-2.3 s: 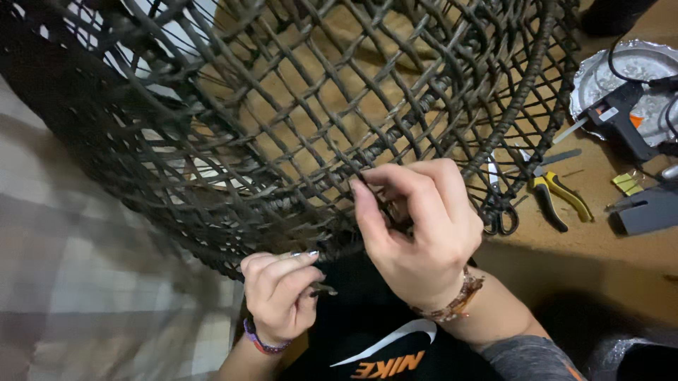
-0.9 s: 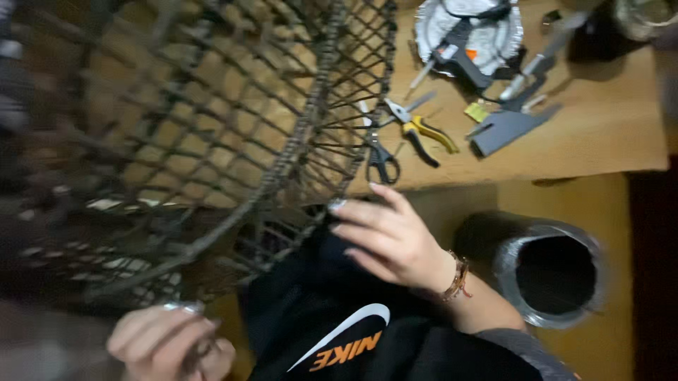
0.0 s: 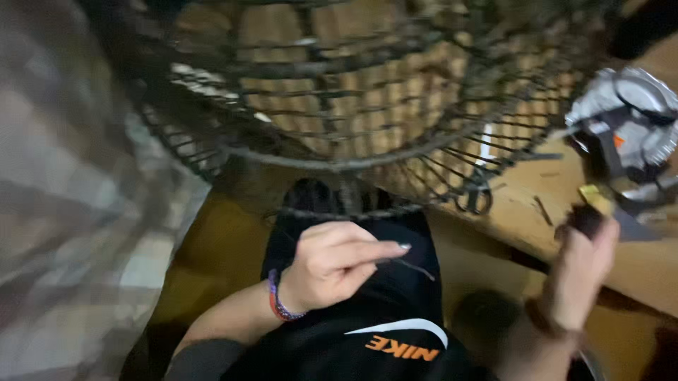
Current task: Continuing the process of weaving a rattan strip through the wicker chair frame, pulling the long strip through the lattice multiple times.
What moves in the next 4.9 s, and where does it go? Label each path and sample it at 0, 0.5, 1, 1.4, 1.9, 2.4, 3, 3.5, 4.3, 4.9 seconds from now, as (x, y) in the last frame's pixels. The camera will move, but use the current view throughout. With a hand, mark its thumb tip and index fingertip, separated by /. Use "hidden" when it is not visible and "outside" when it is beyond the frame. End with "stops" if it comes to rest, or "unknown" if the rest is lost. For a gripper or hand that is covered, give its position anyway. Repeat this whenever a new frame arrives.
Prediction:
yellow-handled needle-nose pliers: (593, 199) (349, 266) (312, 245) (320, 233) (464, 310) (387, 243) (367, 226) (499, 244) (419, 126) (511, 179)
long dark rattan strip: (413, 266) (270, 177) (280, 187) (286, 193) (344, 240) (306, 200) (315, 197) (384, 193) (232, 249) (343, 201)
left hand: (376, 263)/(398, 254) (206, 192)/(209, 183) (192, 191)/(182, 219) (203, 183)/(189, 201) (278, 230)/(276, 204) (256, 210)/(251, 221) (260, 202)/(260, 203) (280, 209)/(242, 196) (178, 278)/(149, 275) (285, 227)/(282, 211)
right hand: (565, 234)/(583, 213) (359, 309)/(323, 282) (341, 302)/(291, 275) (344, 281)/(303, 273) (485, 371)/(460, 290) (422, 291)/(395, 307) (386, 272)/(366, 285) (480, 292)/(499, 238) (412, 146)/(434, 120) (351, 233)/(382, 182)

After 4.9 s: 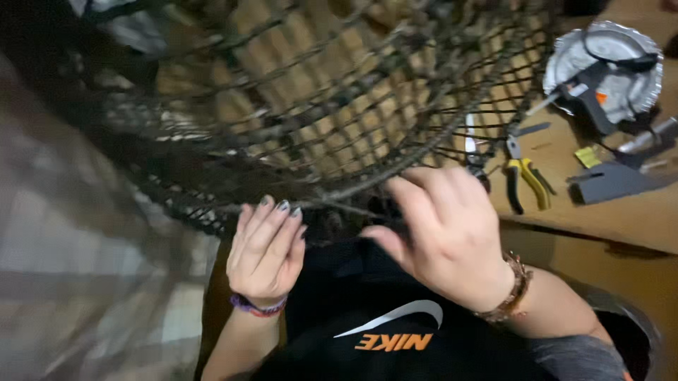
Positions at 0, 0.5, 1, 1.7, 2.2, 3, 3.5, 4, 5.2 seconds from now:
long dark rattan strip: (355, 211) (382, 189) (356, 198) (388, 196) (381, 194) (464, 165) (469, 170) (474, 176) (435, 163)
left hand: (302, 237)/(298, 222) (292, 209)/(288, 207) (286, 211)/(287, 209) (268, 220)/(285, 213) (261, 220)/(287, 213) (260, 220)/(285, 214) (258, 227)/(286, 215) (270, 217)/(287, 214) (285, 227)/(276, 232)
right hand: (366, 239)/(392, 190) (426, 193)/(436, 225) (340, 230)/(353, 213) (428, 222)/(446, 196) (396, 221)/(416, 196) (499, 174)/(499, 180) unknown

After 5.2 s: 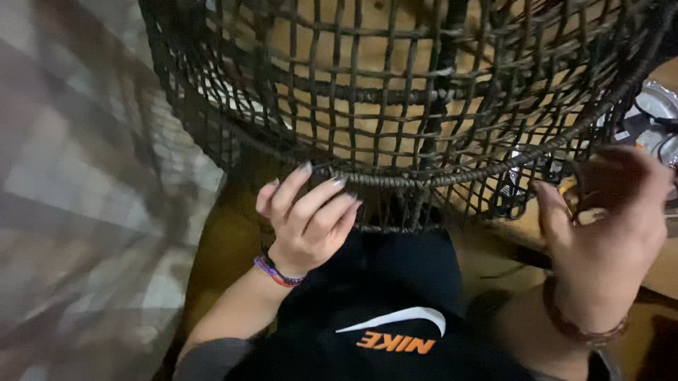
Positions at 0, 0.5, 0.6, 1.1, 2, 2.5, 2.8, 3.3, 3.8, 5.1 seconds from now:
long dark rattan strip: (519, 161) (479, 190) (479, 190) (479, 190) (479, 190) (479, 190) (479, 190) (461, 181) (522, 189) (473, 198)
left hand: (358, 199)/(352, 202) (355, 221)/(360, 221) (354, 222)/(358, 222) (351, 222)/(355, 226) (357, 235)/(361, 231) (365, 240)/(356, 236) (363, 231)/(356, 237) (358, 249)/(355, 245) (382, 217)/(374, 186) (381, 220)/(375, 187)
right hand: (531, 185)/(606, 154) (397, 234)/(390, 218) (389, 225)/(385, 205) (396, 232)/(381, 216) (403, 232)/(380, 220) (391, 237)/(377, 233) (382, 230)/(358, 223) (440, 216)/(429, 212) (568, 205)/(605, 187) (510, 222)/(526, 210)

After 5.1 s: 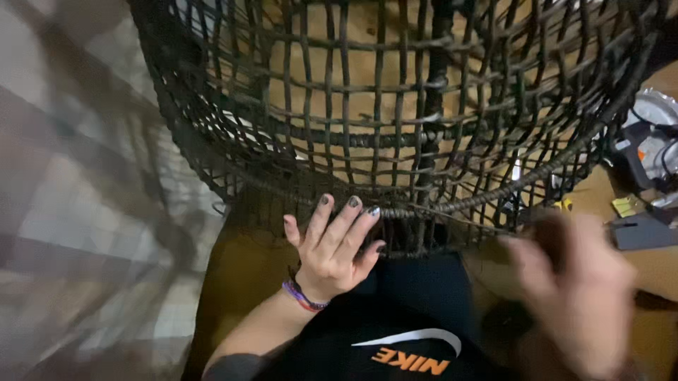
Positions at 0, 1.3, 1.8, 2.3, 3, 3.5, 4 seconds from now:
long dark rattan strip: (471, 222) (489, 224) (504, 215) (503, 212) (469, 209) (528, 207) (525, 221)
left hand: (381, 252)/(373, 220) (377, 254)/(373, 223) (371, 249)/(372, 220) (367, 250)/(369, 219) (374, 240)/(371, 222) stops
right hand: (508, 247)/(523, 234) (528, 240)/(545, 223) (573, 235)/(572, 229) (530, 235)/(554, 217) (506, 215)/(523, 231) (630, 217)/(630, 221) (569, 240)/(577, 227)

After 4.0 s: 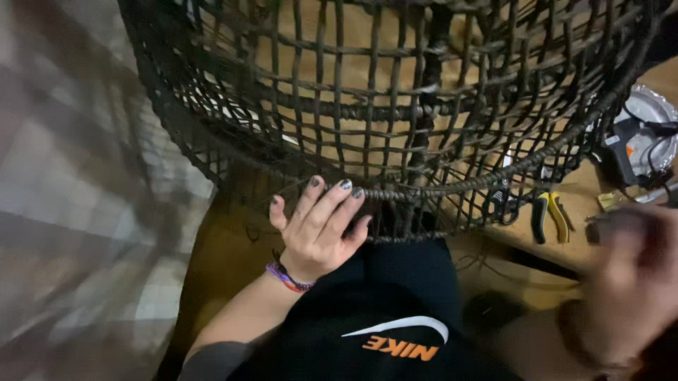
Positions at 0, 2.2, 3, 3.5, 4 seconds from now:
long dark rattan strip: (519, 208) (515, 202) (526, 185) (524, 189) (473, 207)
left hand: (368, 220)/(361, 203) (383, 234)/(371, 206) (402, 239)/(393, 232) stops
right hand: (563, 229)/(572, 215) (593, 221)/(573, 213) (606, 192)/(599, 198) (570, 222)/(570, 205) (463, 220)/(483, 201)

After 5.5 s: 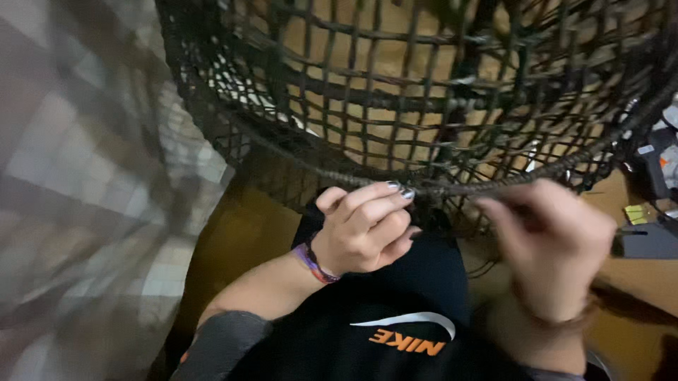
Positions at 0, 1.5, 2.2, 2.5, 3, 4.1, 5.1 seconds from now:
long dark rattan strip: (461, 196) (395, 171) (458, 184) (462, 193) (487, 193) (490, 182) (363, 173)
left hand: (416, 235)/(406, 224) (345, 162)/(347, 170) (370, 186)/(363, 179) (369, 190)/(358, 182) (357, 192)/(356, 184) (339, 196)/(326, 170) (291, 138)/(293, 171)
right hand: (474, 199)/(489, 209) (417, 176)/(418, 205) (485, 190)/(500, 194) (498, 212)/(511, 222) (534, 208)/(541, 209) (625, 274)/(619, 272) (374, 170)/(389, 173)

